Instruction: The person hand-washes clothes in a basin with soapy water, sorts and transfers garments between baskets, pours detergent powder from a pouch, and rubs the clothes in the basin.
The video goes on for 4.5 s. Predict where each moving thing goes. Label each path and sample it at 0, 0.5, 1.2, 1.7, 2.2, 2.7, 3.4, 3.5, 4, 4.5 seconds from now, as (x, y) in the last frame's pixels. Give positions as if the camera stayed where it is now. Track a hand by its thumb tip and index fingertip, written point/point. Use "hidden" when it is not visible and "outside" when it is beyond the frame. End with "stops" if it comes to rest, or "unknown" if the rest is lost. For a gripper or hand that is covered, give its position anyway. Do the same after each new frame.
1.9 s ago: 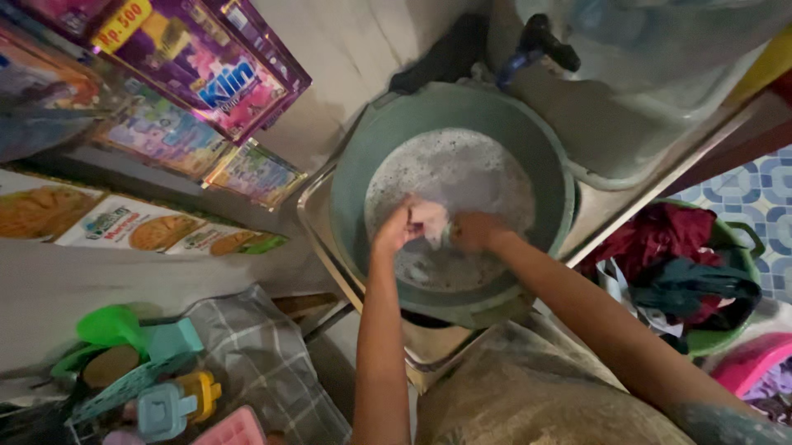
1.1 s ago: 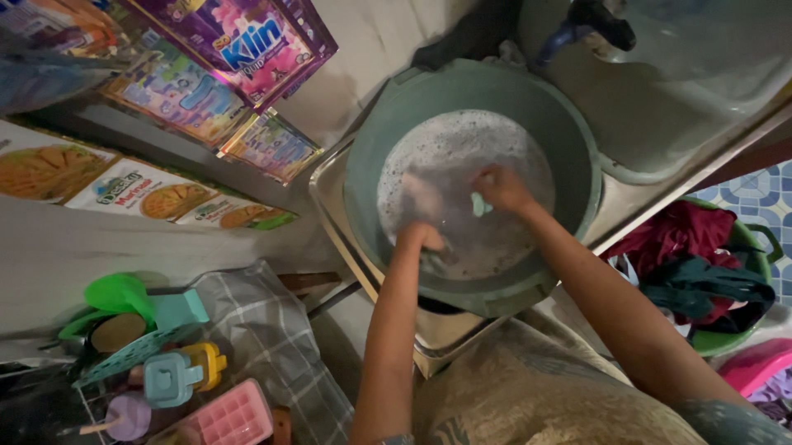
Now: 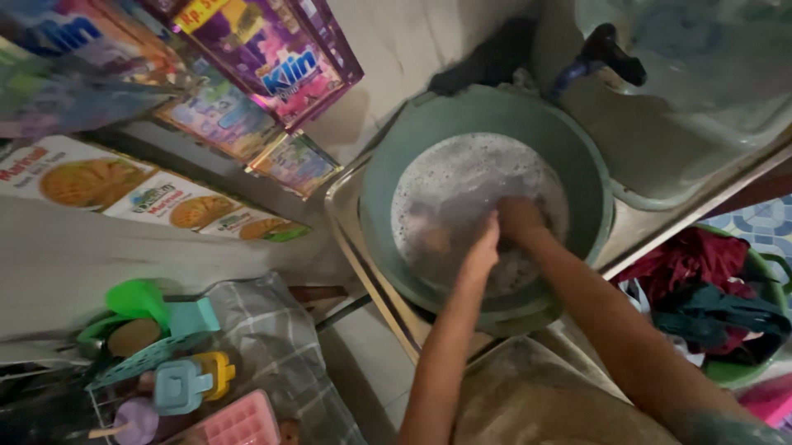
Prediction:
small mint patterned cloth: (478, 216) (489, 215) (485, 216) (482, 216) (469, 219) (480, 211) (497, 200) (511, 198) (519, 222) (605, 267)
left hand: (494, 206)/(493, 210) (480, 205)/(497, 197) (459, 205)/(476, 209) (466, 205)/(486, 193) (465, 200)/(493, 184) (482, 206)/(494, 198) (476, 200)/(479, 198) (467, 203)/(462, 193) (470, 233)/(464, 207) (558, 218)/(560, 208)
right hand: (486, 219)/(491, 203) (476, 212)/(490, 208) (503, 191)/(509, 176) (467, 213)/(469, 200) (460, 211)/(468, 199) (466, 213)/(472, 201) (490, 198)/(494, 195) (496, 195)/(500, 192) (513, 201)/(506, 202) (640, 239)/(618, 232)

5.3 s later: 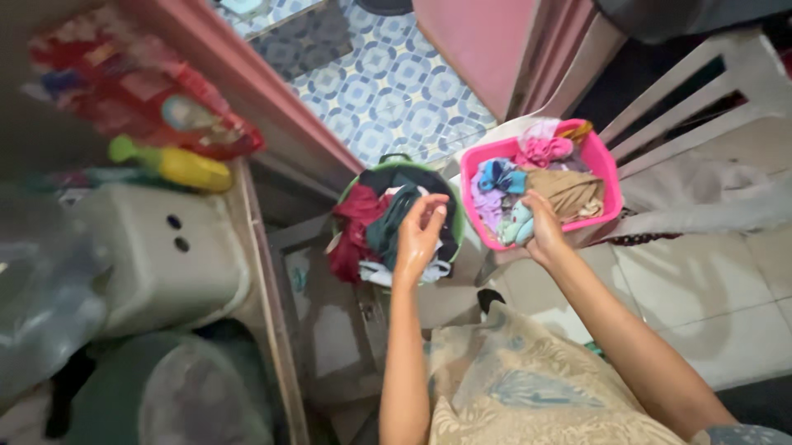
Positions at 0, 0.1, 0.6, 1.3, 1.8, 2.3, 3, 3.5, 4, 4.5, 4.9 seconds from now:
small pale pink cloth: hidden hidden hidden hidden hidden (283, 403) (259, 399) (237, 392) (260, 394) (214, 415) (213, 422)
left hand: (441, 210)/(443, 201) (463, 206)/(465, 198) (495, 188)/(513, 177) (367, 252)/(393, 239) (206, 395)/(226, 361) (281, 404)/(275, 398) (263, 405)/(261, 409) (253, 413)/(238, 406) (261, 401)/(260, 400) (190, 437)/(194, 420) outside/(171, 444)
right hand: (525, 199)/(522, 195) (529, 196)/(530, 185) (524, 192)/(499, 198) (397, 214)/(367, 219) (222, 379)/(215, 390) (230, 374)/(223, 364) (245, 363)/(247, 348) (245, 379)/(226, 371) (219, 371)/(222, 363) (194, 362)/(200, 364) (218, 357)/(225, 361)

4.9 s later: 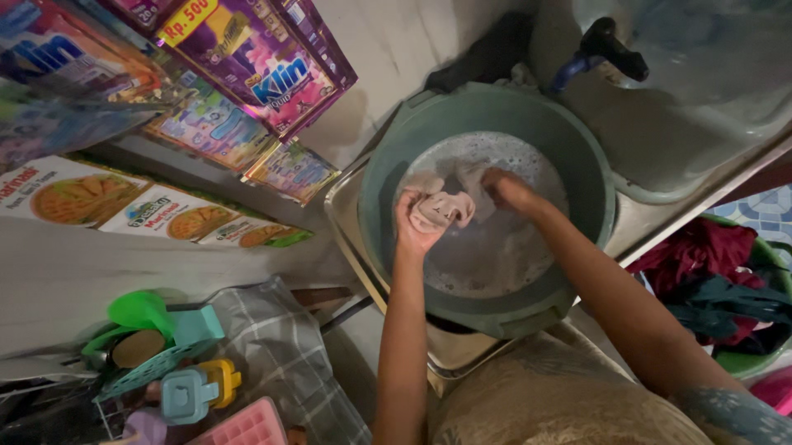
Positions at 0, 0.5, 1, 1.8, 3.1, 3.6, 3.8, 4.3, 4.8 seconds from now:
small pale pink cloth: (443, 208) (443, 214) (450, 228) (477, 225) hidden (475, 201) (479, 199) hidden hidden
left hand: (412, 191)/(429, 186) (430, 193)/(450, 196) (448, 208)/(436, 204) (481, 237)/(477, 228) (453, 202)/(470, 212) (471, 201)/(485, 188) (482, 205)/(492, 190) (463, 196)/(495, 181) (468, 198)/(468, 197)
right hand: (492, 181)/(482, 186) (462, 229)/(452, 196) (478, 202)/(484, 200) (482, 210)/(495, 204) (495, 218)/(504, 202) (462, 231)/(463, 213) (472, 209)/(485, 183) (456, 217)/(459, 199) (484, 192)/(495, 198)

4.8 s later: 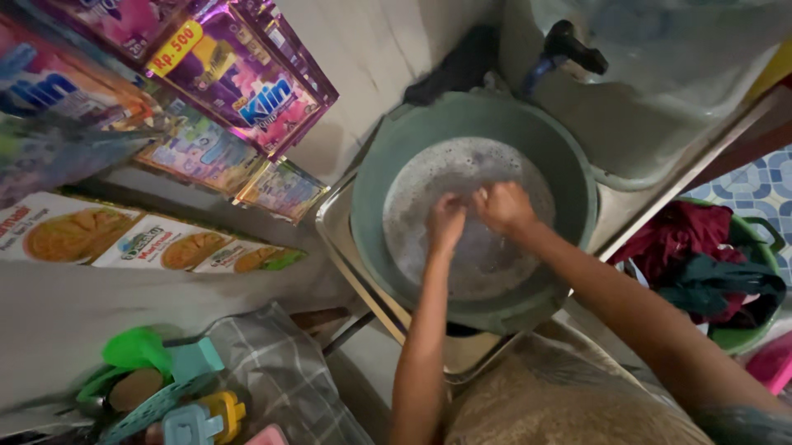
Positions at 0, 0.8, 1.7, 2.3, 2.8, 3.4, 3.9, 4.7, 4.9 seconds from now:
small pale pink cloth: hidden (529, 232) outside outside stops
left hand: (458, 203)/(458, 201) (485, 229)/(484, 219) outside outside outside (442, 220)/(441, 210) (445, 224)/(439, 215) (462, 217)/(466, 209) (465, 221)/(470, 213)
right hand: (473, 195)/(484, 200) (518, 216)/(512, 198) outside outside outside (487, 217)/(484, 192) (469, 211)/(468, 200) (503, 192)/(493, 202) (490, 209)/(495, 192)

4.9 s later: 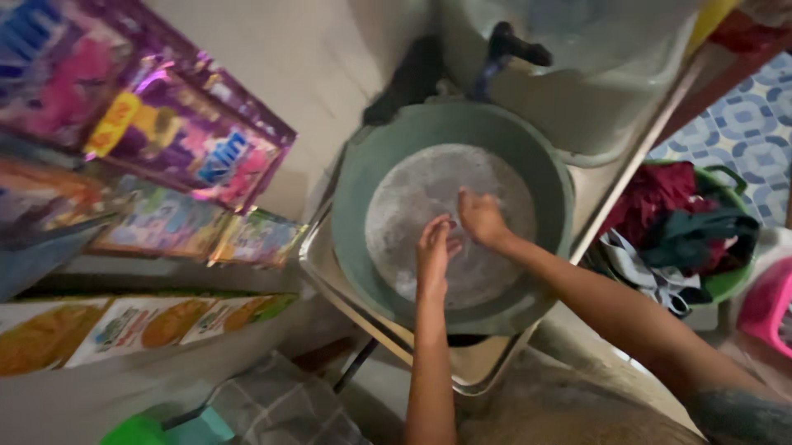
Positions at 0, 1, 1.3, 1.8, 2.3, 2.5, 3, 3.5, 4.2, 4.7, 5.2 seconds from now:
small grey-lilac cloth: hidden (687, 228) (764, 294) outside stops
dark green garment: (695, 240) (695, 240) (695, 240) (671, 242) (686, 255) (691, 258) (577, 269) (450, 229) stops
dark red garment: (653, 198) (653, 198) (653, 198) (653, 198) (653, 198) (653, 198) (653, 198) (653, 198) (653, 198) (689, 216) (761, 297)
pale blue-grey strappy garment: (643, 272) (643, 272) (643, 272) (643, 272) (643, 272) (643, 272) (643, 272) (643, 272) (695, 251) outside outside
left hand: (444, 226)/(447, 217) (700, 222)/(708, 201) (740, 261)/(748, 249) (681, 287)/(678, 257) (714, 290)/(704, 289) (764, 283)/(751, 274) (587, 255)/(572, 223) (417, 238)/(378, 223) (708, 276)/(713, 265) (669, 296)/(667, 287) (722, 274)/(738, 245)
right hand: (466, 208)/(467, 190) (685, 231)/(688, 208) (759, 288)/(770, 276) outside (752, 299)/(743, 291) (735, 281)/(727, 260) (669, 245)/(683, 232) (539, 188)/(544, 155) (676, 280)/(674, 263) (697, 265)/(693, 263) (778, 249)/(774, 236)

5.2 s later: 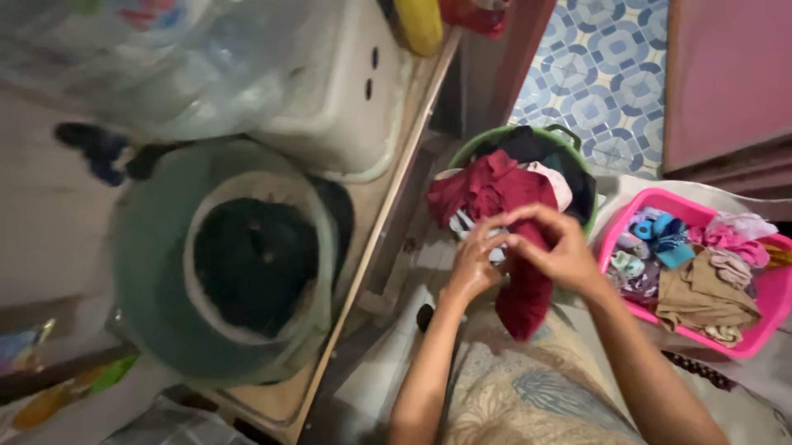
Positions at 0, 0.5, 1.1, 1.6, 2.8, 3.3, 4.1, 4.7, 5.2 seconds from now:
dark red garment: (525, 278) (439, 273) (226, 265) (263, 256) (263, 256) (263, 256) (263, 256) hidden hidden
dark red garment: (493, 188) (493, 188) (493, 188) (493, 188) (508, 214) (551, 252) (363, 297) (250, 244) (250, 244)
pale blue-grey strappy garment: (467, 227) hidden hidden (466, 244) (493, 255) (493, 255) (493, 255) (493, 255) (497, 243)
left hand: (507, 255)/(507, 229) (374, 301)/(383, 297) (180, 331)/(143, 299) (455, 262)/(457, 245) (483, 247)/(454, 220) (530, 258)/(529, 242) (241, 337)/(239, 301) (263, 278)/(249, 256) (465, 273)/(467, 265)
right hand: (510, 240)/(507, 227) (443, 214)/(431, 171) (295, 262)/(256, 258) (472, 244)/(471, 228) (564, 227)/(557, 224) (595, 222)/(583, 215) (422, 248)/(414, 247) (342, 237)/(337, 220) (488, 266)/(487, 260)

